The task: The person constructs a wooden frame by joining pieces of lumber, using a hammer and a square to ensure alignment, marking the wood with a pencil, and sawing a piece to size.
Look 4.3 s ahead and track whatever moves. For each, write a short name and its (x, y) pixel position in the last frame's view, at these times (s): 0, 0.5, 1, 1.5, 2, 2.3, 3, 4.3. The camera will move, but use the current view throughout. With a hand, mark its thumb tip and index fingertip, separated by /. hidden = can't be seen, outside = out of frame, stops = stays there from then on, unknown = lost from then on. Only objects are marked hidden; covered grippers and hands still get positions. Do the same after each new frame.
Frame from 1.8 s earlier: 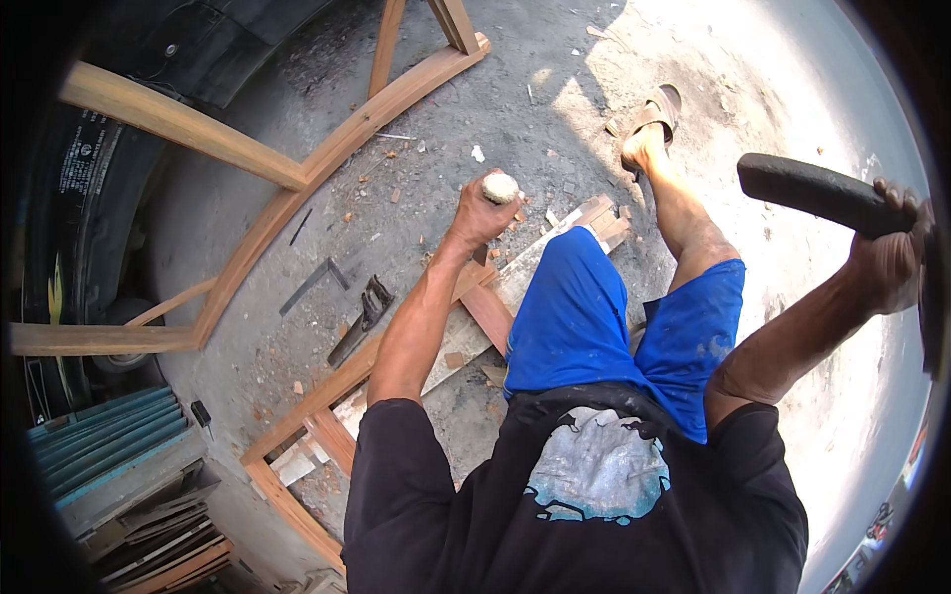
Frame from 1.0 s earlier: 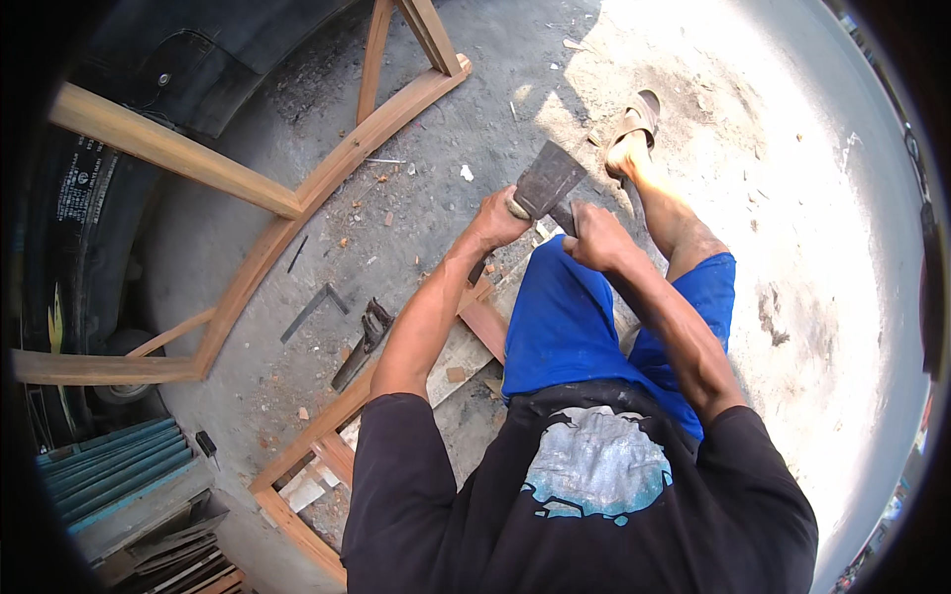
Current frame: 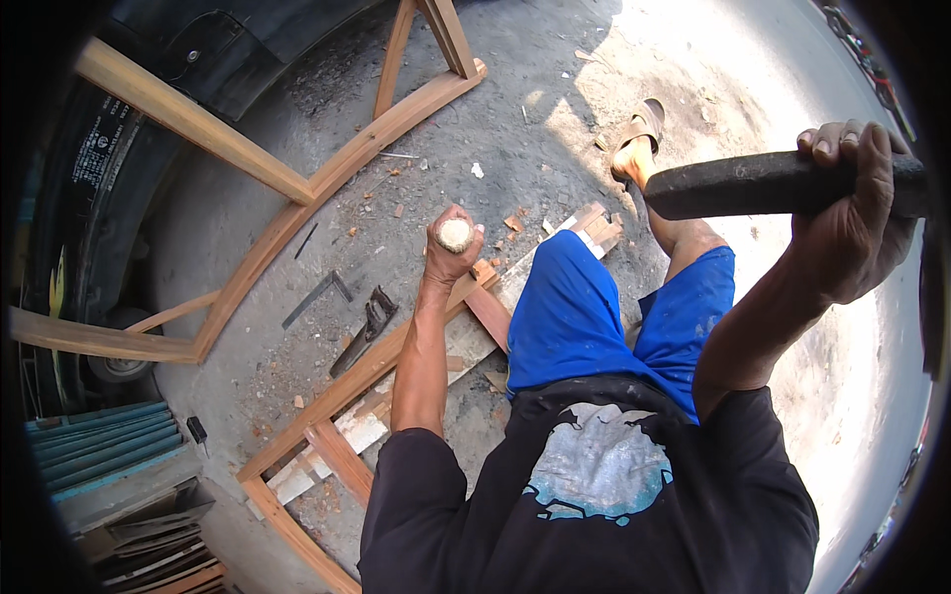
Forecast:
hatchet with dark handle: (832, 181) (498, 247) (728, 180) (794, 157) (695, 160) (578, 201) (727, 163) hidden
chisel with pale worn handle end: (456, 239) (445, 259) (488, 201) (498, 209) (530, 216) (531, 218) (446, 231) (453, 262)
left hand: (477, 223)/(466, 226) (478, 235)/(462, 232) (510, 192)/(495, 196) (522, 209)/(509, 203) (550, 222)/(543, 216) (555, 219)/(548, 213) (466, 211)/(456, 219) (474, 241)/(463, 247)
right hand: (864, 132)/(868, 119) (525, 277)/(526, 252) (682, 182)/(696, 165) (812, 110)/(813, 113) (662, 160)/(669, 164) (601, 199)/(610, 196) (671, 166)/(686, 147) unknown

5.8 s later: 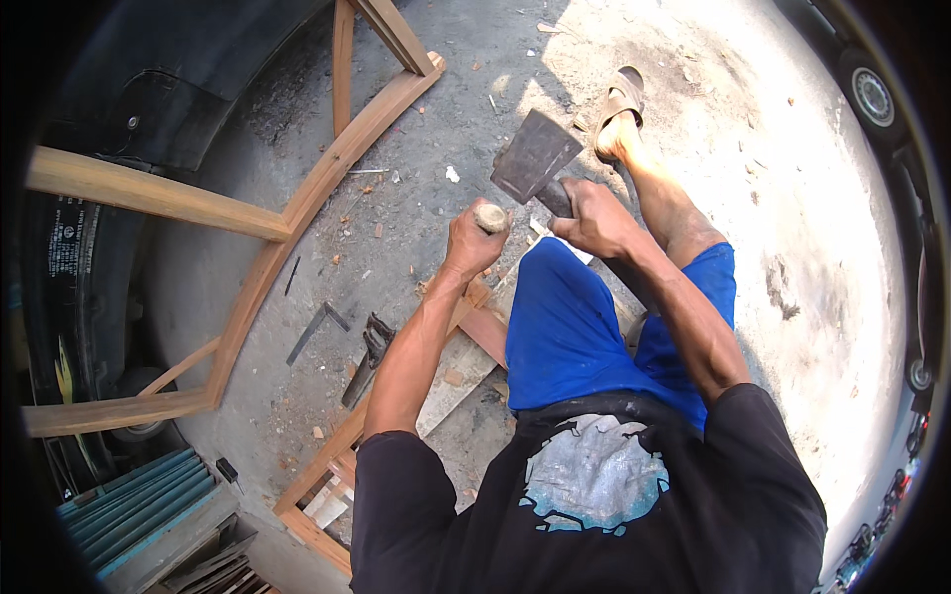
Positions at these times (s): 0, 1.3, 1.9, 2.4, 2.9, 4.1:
hatchet with dark handle: (550, 186) (689, 115) (689, 138) (573, 190) (581, 200) (722, 273)
chisel with pale worn handle end: (487, 224) (516, 196) (503, 192) (527, 208) (530, 214) (434, 277)
left hand: (511, 211)/(497, 207) (537, 193)/(526, 192) (522, 188)/(512, 191) (545, 204)/(535, 197) (557, 215)/(549, 209) (449, 276)/(440, 261)
right hand: (564, 209)/(565, 187) (654, 122)/(660, 131) (659, 141)/(669, 144) (590, 205)/(599, 192) (587, 229)/(594, 209) (700, 295)/(704, 272)

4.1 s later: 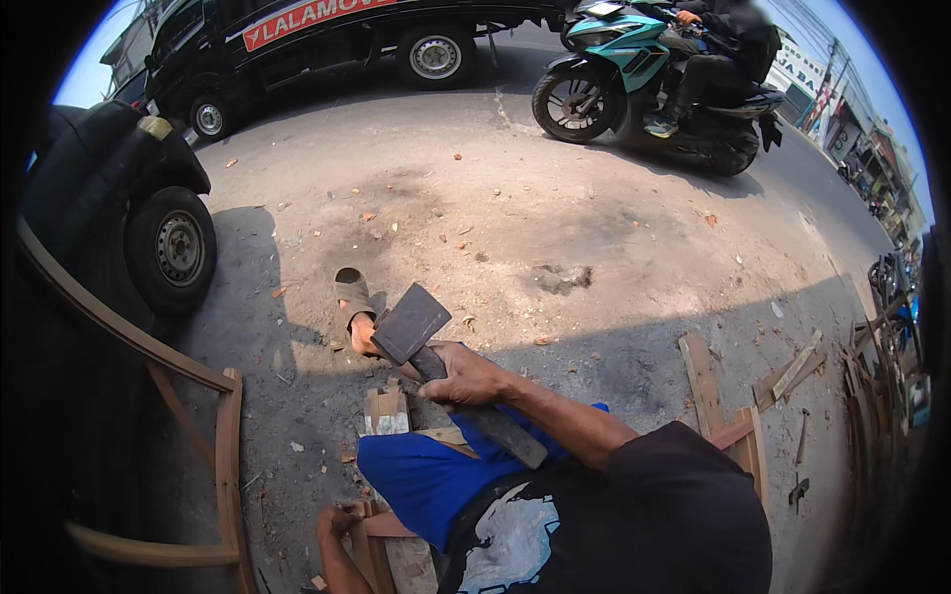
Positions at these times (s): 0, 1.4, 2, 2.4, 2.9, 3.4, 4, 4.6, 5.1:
hatchet with dark handle: (428, 361) (165, 573) (237, 555) outside (191, 592) (297, 535) (186, 576) (253, 547) (302, 540)
chisel with pale worn handle end: (348, 512) (337, 544) (345, 545) (340, 544) (346, 541) (348, 507) (320, 541) (333, 542) (329, 532)
left hand: (355, 504)/(343, 499) (324, 534)/(332, 538) (332, 529)/(341, 532) (332, 526)/(337, 531) (336, 532)/(341, 534) (344, 497)/(340, 502) (306, 526)/(318, 531) (321, 526)/(329, 530) (319, 515)/(325, 518)

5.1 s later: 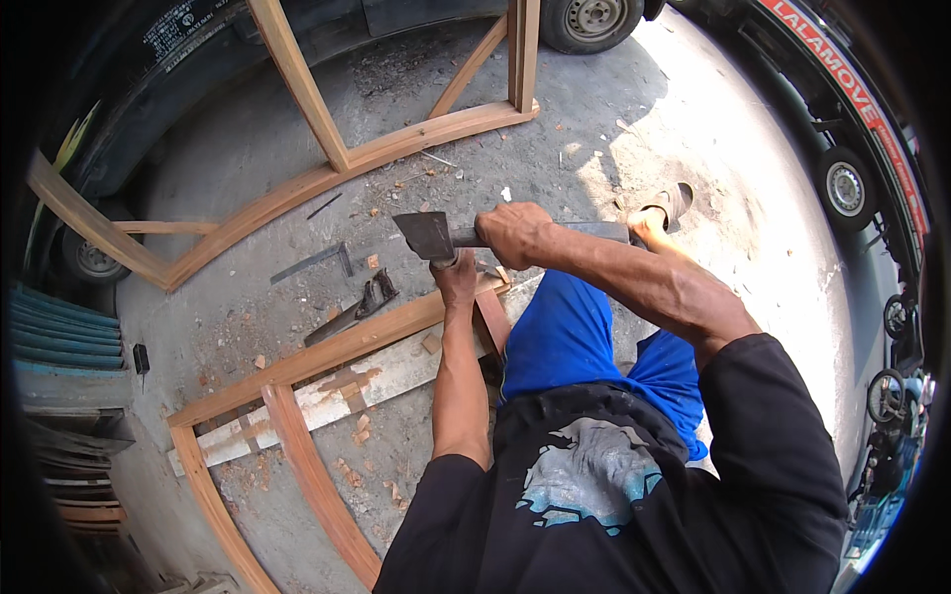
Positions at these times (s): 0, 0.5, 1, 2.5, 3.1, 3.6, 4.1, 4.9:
hatchet with dark handle: (461, 236) (291, 128) (399, 156) outside (584, 212) (689, 222) (678, 215) (662, 204)
chisel with pale worn handle end: (446, 260) (434, 271) (445, 268) (444, 266) (468, 226) (526, 211) (534, 217) (492, 217)
left hand: (463, 243)/(461, 251) (457, 254)/(452, 251) (465, 249)/(458, 248) (450, 249)/(452, 257) (481, 203)/(468, 207) (551, 207)/(536, 206) (553, 219)/(543, 216) (514, 209)/(503, 210)
right hand: (500, 243)/(493, 229) (360, 178)/(380, 136) (454, 209)/(454, 183) (398, 102)/(411, 73) (582, 253)/(586, 234) (665, 216)/(666, 221) (654, 205)/(654, 218) (636, 204)/(640, 191)

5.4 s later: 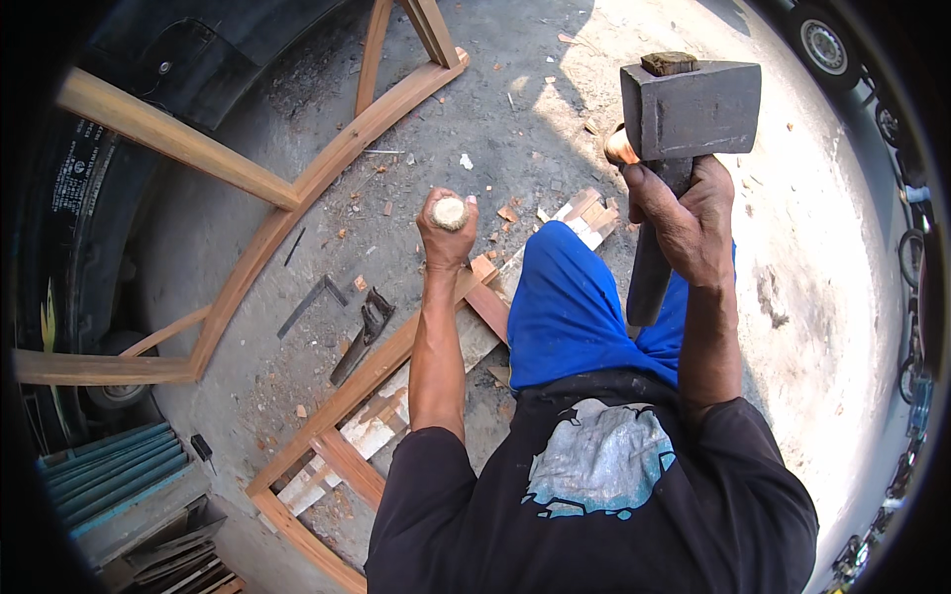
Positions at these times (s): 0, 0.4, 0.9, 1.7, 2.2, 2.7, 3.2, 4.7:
hatchet with dark handle: (672, 160) (511, 203) (489, 228) (546, 200) (596, 254) (727, 254) (727, 200) (607, 194)
chisel with pale worn handle end: (450, 218) (472, 236) (460, 255) (471, 243) (566, 289) (689, 322) (727, 257) (635, 216)
rectangular wooden frame with reddish crossbars: (352, 468) (352, 468) (352, 468) (352, 468) (352, 468) (372, 496) (359, 471) (440, 544)
left hand: (471, 201)/(457, 205) (496, 209)/(482, 210) (486, 240)/(475, 222) (494, 227)/(480, 228) (617, 268)/(579, 262) (457, 297)/(466, 302) (462, 304)/(470, 316) (580, 402)/(556, 421)
right hand: (627, 170)/(637, 158) (535, 230)/(541, 197) (526, 248)/(519, 228) (534, 232)/(536, 216) (587, 247)/(572, 245) (718, 298)/(684, 232) (723, 215)/(700, 208) (607, 201)/(574, 202)

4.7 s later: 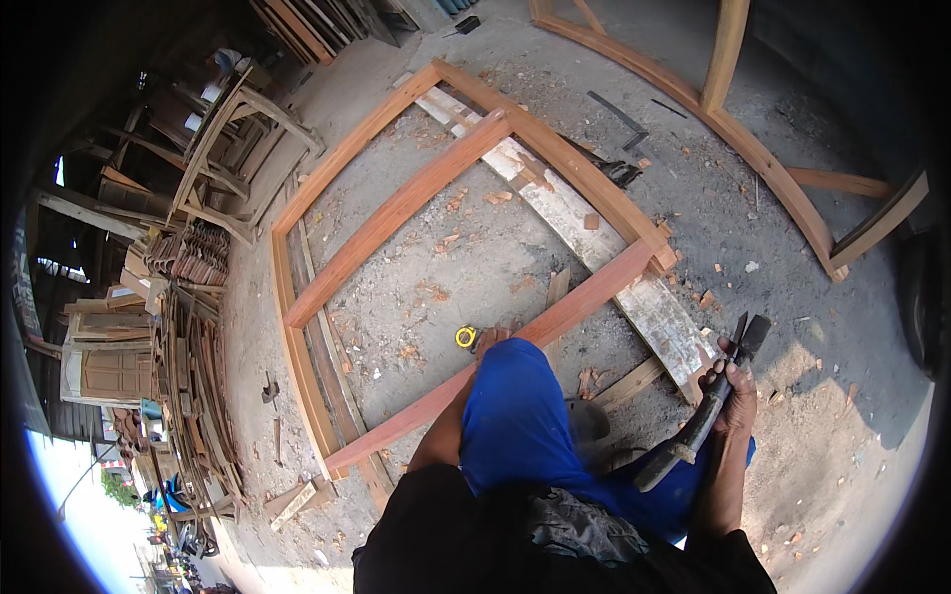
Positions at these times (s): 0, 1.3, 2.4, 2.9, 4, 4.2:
hatchet with dark handle: (733, 371) (664, 315) (644, 174) (656, 194) (755, 351) (756, 339)
chisel with pale worn handle end: (710, 401) (671, 315) (680, 200) (705, 213) (707, 363) (701, 347)
handsaw with black handle: (609, 168) (609, 168) (609, 168) (609, 168) (739, 246) (741, 232)
rectangular wooden frame with reddish crossbars: (398, 211) (396, 198) (417, 159) (420, 172) (411, 196) (415, 187)
left hand: (526, 354)/(508, 331) (530, 347)/(534, 326) (659, 249)/(648, 247) (648, 254)/(637, 248) (643, 246)/(630, 244) (655, 265)/(641, 242)
right hand: (729, 365)/(726, 341) (650, 307)/(656, 307) (651, 182)/(652, 181) (665, 209)/(666, 194) (791, 301)/(779, 296) (787, 301)/(773, 294)

